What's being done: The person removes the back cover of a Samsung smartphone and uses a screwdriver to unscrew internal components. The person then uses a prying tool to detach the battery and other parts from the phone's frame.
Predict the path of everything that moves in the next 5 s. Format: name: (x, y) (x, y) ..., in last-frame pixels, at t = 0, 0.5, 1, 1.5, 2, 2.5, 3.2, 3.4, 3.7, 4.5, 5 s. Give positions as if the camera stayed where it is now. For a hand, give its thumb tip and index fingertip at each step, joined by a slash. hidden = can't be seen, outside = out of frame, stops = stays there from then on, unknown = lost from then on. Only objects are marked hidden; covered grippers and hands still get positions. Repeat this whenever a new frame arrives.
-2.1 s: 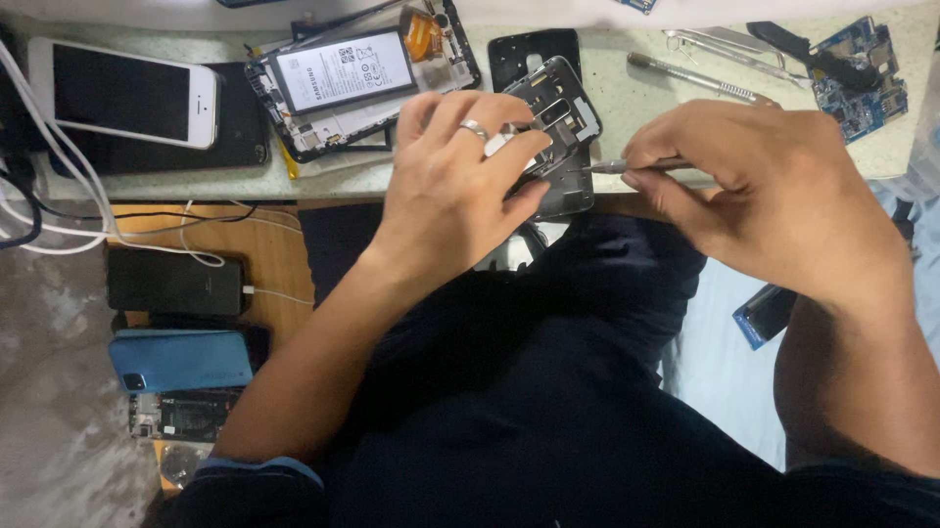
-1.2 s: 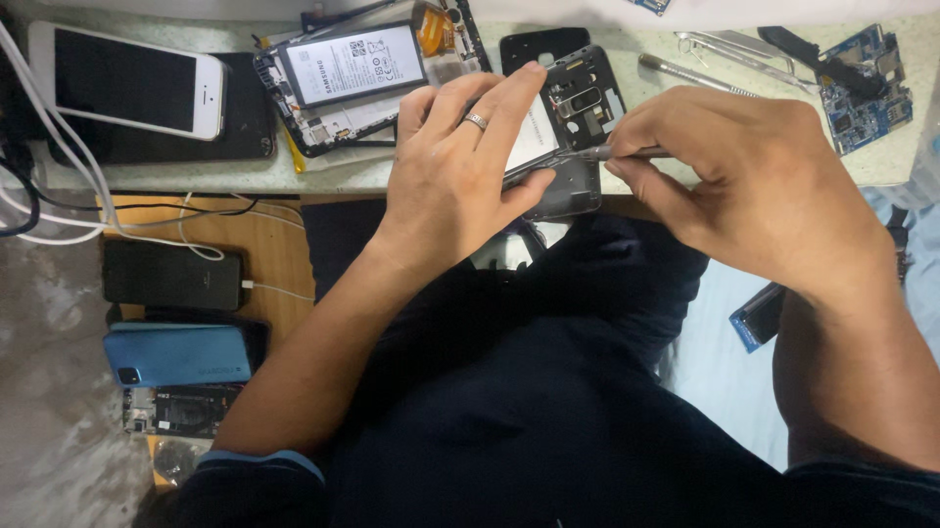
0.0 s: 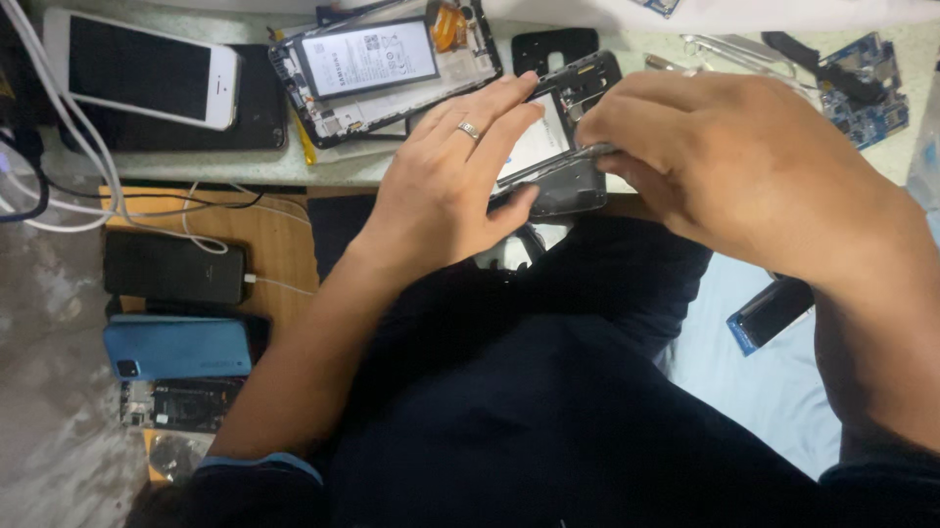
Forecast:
opened black smartphone with white label: (540, 126) (550, 126) (549, 121) (558, 121) (565, 117) (570, 129) (578, 110) stops
silver precision screwdriver with red cap: (605, 150) (618, 144) (609, 144) (635, 147) (665, 146) (707, 165) (705, 168) (709, 159) (743, 138) (742, 143) (745, 123)
left hand: (528, 188)/(536, 103) (518, 191)/(539, 104) (515, 189)/(530, 157) (532, 187)/(538, 160) (552, 179)/(549, 149) (549, 127)/(551, 123) (558, 273)/(550, 266) (561, 217)/(554, 208) (560, 182)/(552, 176) (550, 206)/(543, 199) (549, 204)/(542, 198)
right hand: (608, 164)/(614, 133) (619, 172)/(623, 131) (632, 161)/(628, 132) (637, 170)/(637, 130) (656, 157)/(663, 130) (692, 166)/(718, 157) (695, 163)/(717, 163) (700, 154)/(722, 153) (732, 135)/(758, 137) (738, 139)/(766, 146) (740, 122)/(767, 126)

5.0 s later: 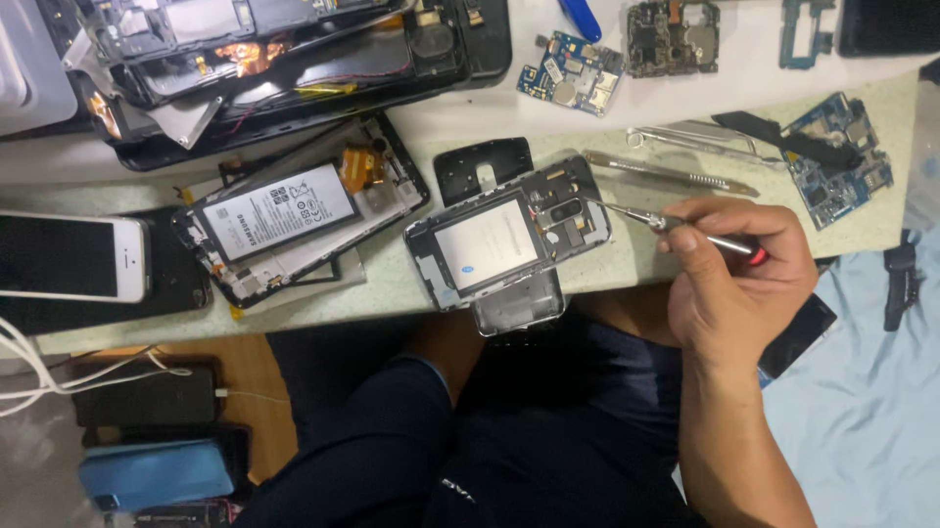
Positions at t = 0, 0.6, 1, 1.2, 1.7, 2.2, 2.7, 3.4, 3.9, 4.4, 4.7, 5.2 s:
opened black smartphone with white label: (507, 232) (507, 232) (507, 232) (507, 232) (503, 237) (504, 235) (495, 236) (480, 245) (482, 240) (486, 237) stops
silver precision screwdriver with red cap: (687, 232) (698, 209) (669, 213) (633, 198) (625, 236) (628, 275) (567, 296) (505, 309) (507, 314) (516, 290) (526, 283) (525, 283)
left hand: (523, 256)/(516, 248) (538, 322)/(532, 308) (480, 297)/(473, 299) (458, 248)/(455, 244) (497, 309)/(464, 256) (490, 296)/(462, 253) (481, 296)/(459, 256) (486, 296)/(443, 204) (482, 290)/(449, 234) (496, 329)/(447, 229) (492, 319)/(461, 230) (473, 269)/(445, 197)
right hand: (681, 233)/(712, 235) (696, 214)/(757, 196) (655, 220)/(738, 200) (610, 196)/(682, 172) (607, 234)/(665, 203) (603, 272)/(660, 247) (543, 292)/(576, 268) (500, 319)/(504, 297) (500, 318)/(497, 295) (502, 303)/(500, 266) (510, 295)/(512, 256) (510, 293)/(517, 257)

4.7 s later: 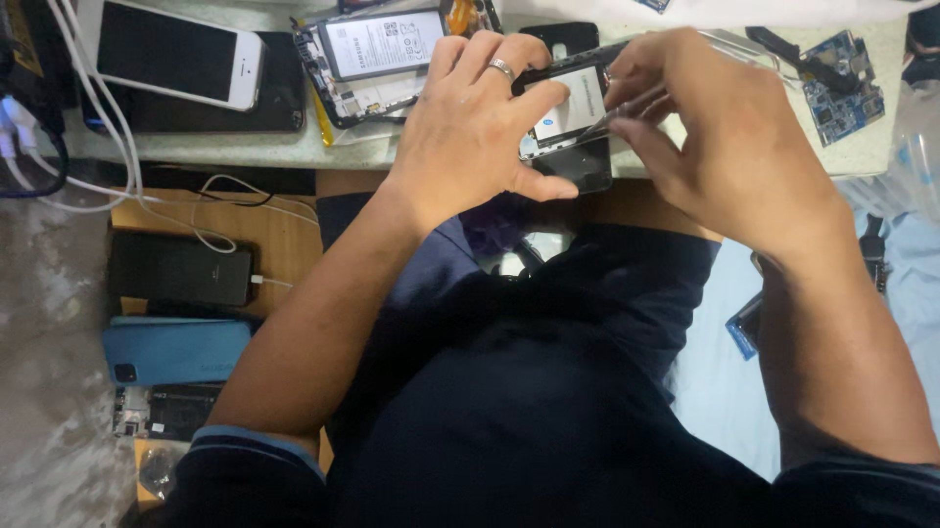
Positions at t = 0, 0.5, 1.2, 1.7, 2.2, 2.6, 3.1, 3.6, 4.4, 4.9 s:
opened black smartphone with white label: (579, 100) (583, 96) (589, 93) (597, 93) (595, 104) (595, 107) (591, 106) (584, 105) stops
silver precision screwdriver with red cap: (634, 107) (633, 108) (668, 102) (674, 92) (664, 81) (652, 51) (614, 22) (595, 38) (592, 41) (586, 37)
left hand: (562, 196)/(553, 97) (548, 150)/(552, 53) (552, 155)/(551, 50) (543, 96)/(541, 93) (521, 87)/(530, 54) (558, 183)/(523, 58) (549, 176)/(515, 55) (545, 172)/(510, 52) stops
right hand: (610, 131)/(633, 69) (611, 128)/(638, 70) (643, 113)/(684, 63) (644, 105)/(706, 71) (642, 89)/(690, 54) (637, 61)/(679, 19) (585, 45)/(610, 9) (586, 32)/(600, 15) (589, 32)/(592, 5) (581, 49)/(583, 22)

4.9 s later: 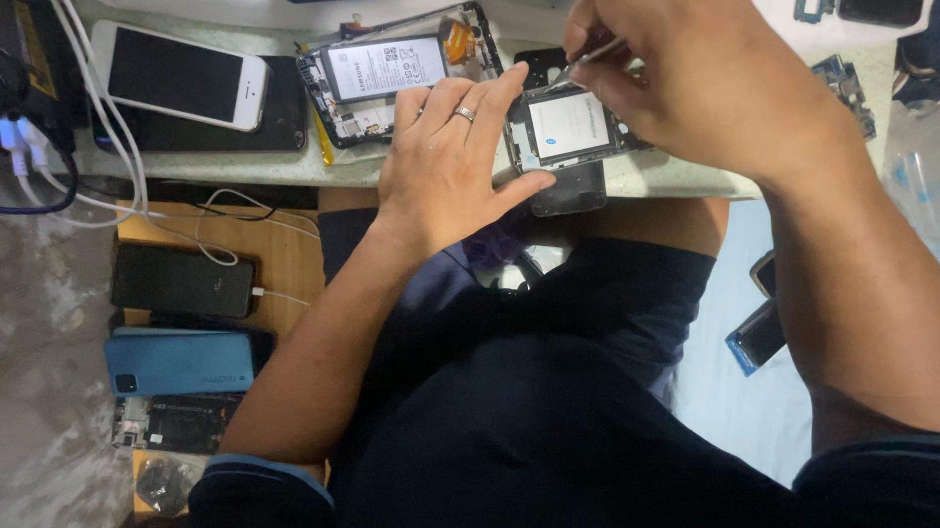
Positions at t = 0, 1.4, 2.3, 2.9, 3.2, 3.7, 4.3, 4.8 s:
opened black smartphone with white label: (583, 123) (578, 124) (579, 126) (580, 127) (580, 127) (580, 127) (559, 140) (557, 140)
silver precision screwdriver with red cap: (590, 57) (563, 42) (567, 53) (589, 48) (594, 35) (574, 63) (533, 67) (529, 71)
left hand: (549, 182)/(516, 66) (545, 182)/(508, 57) (550, 183)/(496, 45) (535, 122)/(516, 57) (525, 70)/(522, 58) (487, 88)/(500, 64) (534, 176)/(529, 147) (532, 178)/(526, 147)
right hand: (586, 68)/(588, 43) (549, 62)/(555, 33) (559, 69)/(562, 28) (580, 59)/(590, 33) (591, 48)/(602, 28) (557, 73)/(571, 50) (510, 79)/(522, 59) (517, 77)/(523, 52)

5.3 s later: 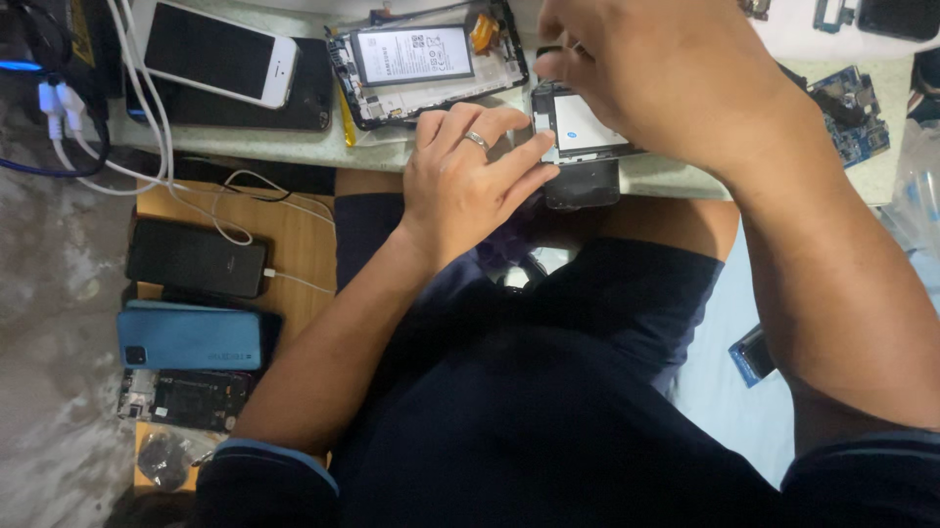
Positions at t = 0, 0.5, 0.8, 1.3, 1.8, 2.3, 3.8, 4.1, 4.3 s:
opened black smartphone with white label: (585, 128) (585, 123) (603, 118) (591, 124) (593, 120) (586, 123) (598, 121) (593, 125) (583, 140)
silver precision screwdriver with red cap: (558, 53) (575, 56) (617, 59) (589, 58) (586, 46) (565, 54) (631, 109) (624, 107) hidden
left hand: (553, 168)/(548, 138) (550, 169)/(545, 140) (552, 159)/(536, 121) (561, 167)/(545, 122) (559, 164)/(544, 124) stops
right hand: (546, 66)/(548, 35) (568, 68)/(573, 47) (606, 74)/(616, 56) (580, 73)/(591, 54) (562, 67)/(581, 46) (552, 63)/(555, 40) (610, 115)/(630, 97) (603, 114)/(619, 99) (566, 103)/(596, 88)

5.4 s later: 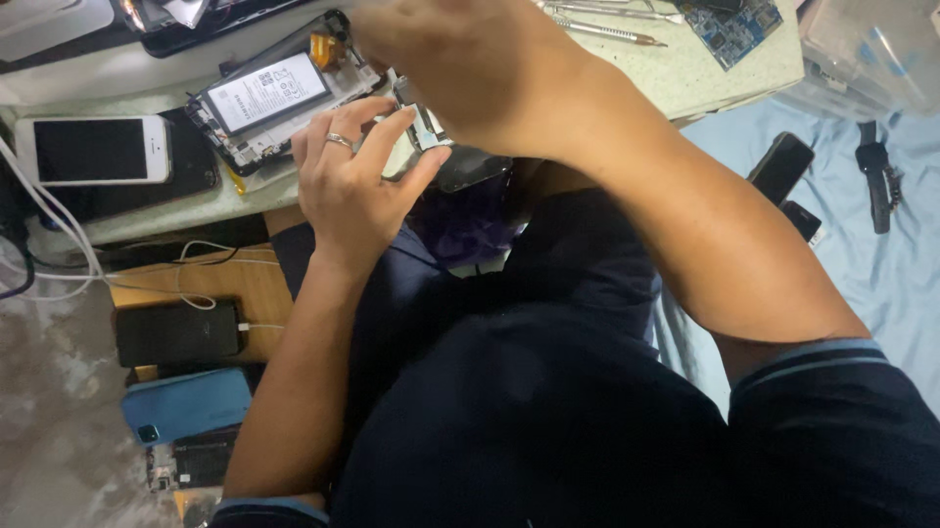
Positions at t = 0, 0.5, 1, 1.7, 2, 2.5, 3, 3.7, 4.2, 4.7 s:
opened black smartphone with white label: (429, 126) (442, 115) (439, 109) (457, 100) (458, 101) (465, 98) (467, 93) (430, 109) (424, 120) (430, 111)
silver precision screwdriver with red cap: hidden (416, 73) (427, 73) (479, 80) (490, 85) (526, 64) (524, 110) (446, 125) (443, 114) (449, 107)
left hand: (442, 151)/(406, 115) (441, 150)/(400, 114) (430, 145)/(399, 115) (427, 145)/(402, 107) (443, 152)/(403, 110) (410, 68)/(406, 64) (438, 157)/(404, 99) (431, 155)/(399, 103) stops
right hand: (405, 61)/(394, 34) (405, 85)/(399, 54) (422, 90)/(415, 61) (464, 91)/(471, 75) (472, 93)/(484, 80) (509, 73)/(529, 56) (507, 113)/(520, 95) (447, 132)/(443, 104) (444, 122)/(422, 88) (447, 124)/(434, 89)

